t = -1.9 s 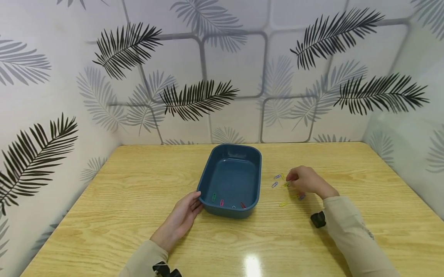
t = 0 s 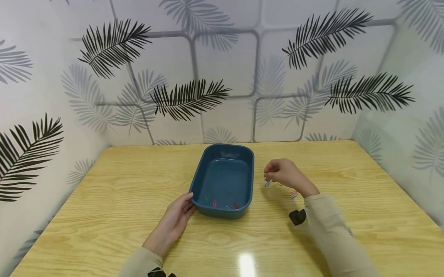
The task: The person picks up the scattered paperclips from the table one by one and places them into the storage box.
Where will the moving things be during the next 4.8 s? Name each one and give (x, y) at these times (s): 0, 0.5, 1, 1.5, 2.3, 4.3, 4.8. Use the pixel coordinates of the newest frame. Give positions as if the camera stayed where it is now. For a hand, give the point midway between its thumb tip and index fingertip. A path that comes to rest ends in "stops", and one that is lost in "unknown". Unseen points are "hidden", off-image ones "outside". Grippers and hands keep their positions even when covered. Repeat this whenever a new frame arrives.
green paperclip: (265, 178) (252, 172) (236, 177) (232, 180) (226, 204) stops
right hand: (263, 171) (251, 167) (236, 172) (232, 174) (240, 165) (278, 169) (277, 168)

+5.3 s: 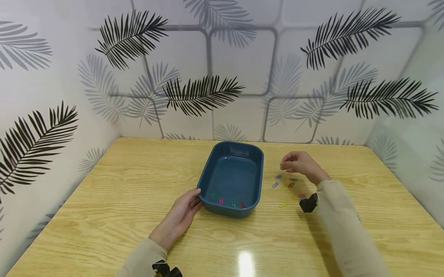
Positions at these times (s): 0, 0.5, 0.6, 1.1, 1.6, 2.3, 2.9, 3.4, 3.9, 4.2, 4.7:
white paperclip: (282, 165) (274, 165) (271, 166) (257, 171) (247, 177) (239, 182) (238, 182) (238, 204) stops
right hand: (278, 162) (270, 159) (269, 160) (256, 166) (247, 171) (240, 176) (239, 177) (241, 175) (253, 169) (272, 162) (278, 171)

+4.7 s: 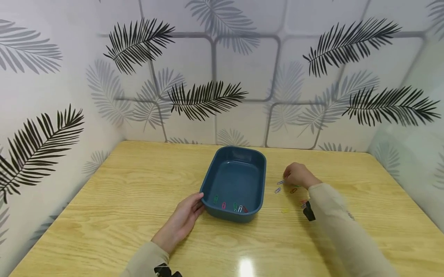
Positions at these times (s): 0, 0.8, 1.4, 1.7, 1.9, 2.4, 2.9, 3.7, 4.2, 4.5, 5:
yellow paperclip: (285, 182) (286, 182) (287, 182) (287, 182) (286, 182) (282, 182) (281, 180) (271, 180) (261, 185) (255, 188) (248, 194)
right hand: (281, 176) (282, 177) (283, 177) (283, 175) (282, 175) (280, 176) (278, 173) (269, 172) (259, 177) (254, 181) (247, 187)

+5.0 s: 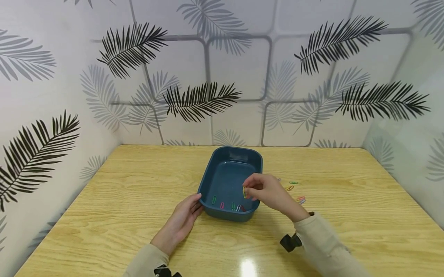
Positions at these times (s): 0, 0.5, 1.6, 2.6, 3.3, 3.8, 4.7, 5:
yellow paperclip: (245, 192) (244, 193) (237, 209) stops
pink paperclip: (301, 198) (301, 198) (301, 198) (301, 198) (301, 198) (298, 197) (295, 188) (294, 185)
right hand: (243, 186) (243, 185) (263, 172) (292, 182) (293, 192) (294, 193) (292, 185) (291, 182)

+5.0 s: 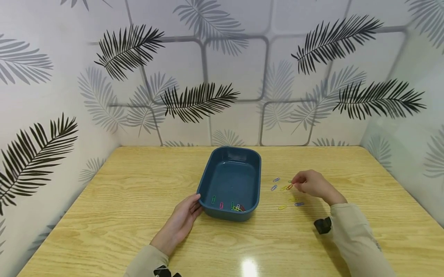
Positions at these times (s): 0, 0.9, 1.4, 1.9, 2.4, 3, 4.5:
pink paperclip: (292, 185) (286, 182) (279, 183) (271, 186) (261, 188) (252, 193) (243, 201)
right hand: (289, 181) (282, 173) (275, 174) (267, 177) (258, 180) (251, 185) (256, 180)

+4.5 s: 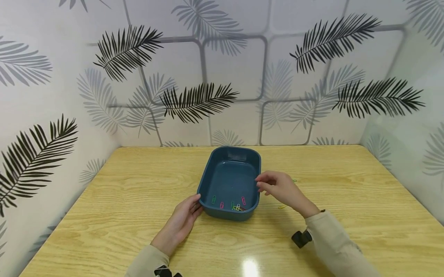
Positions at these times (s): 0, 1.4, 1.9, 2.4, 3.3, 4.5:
green paperclip: hidden (289, 180) (291, 181) (290, 180) (282, 178) (262, 181)
right hand: (256, 179) (284, 174) (286, 177) (285, 174) (279, 171) (260, 173)

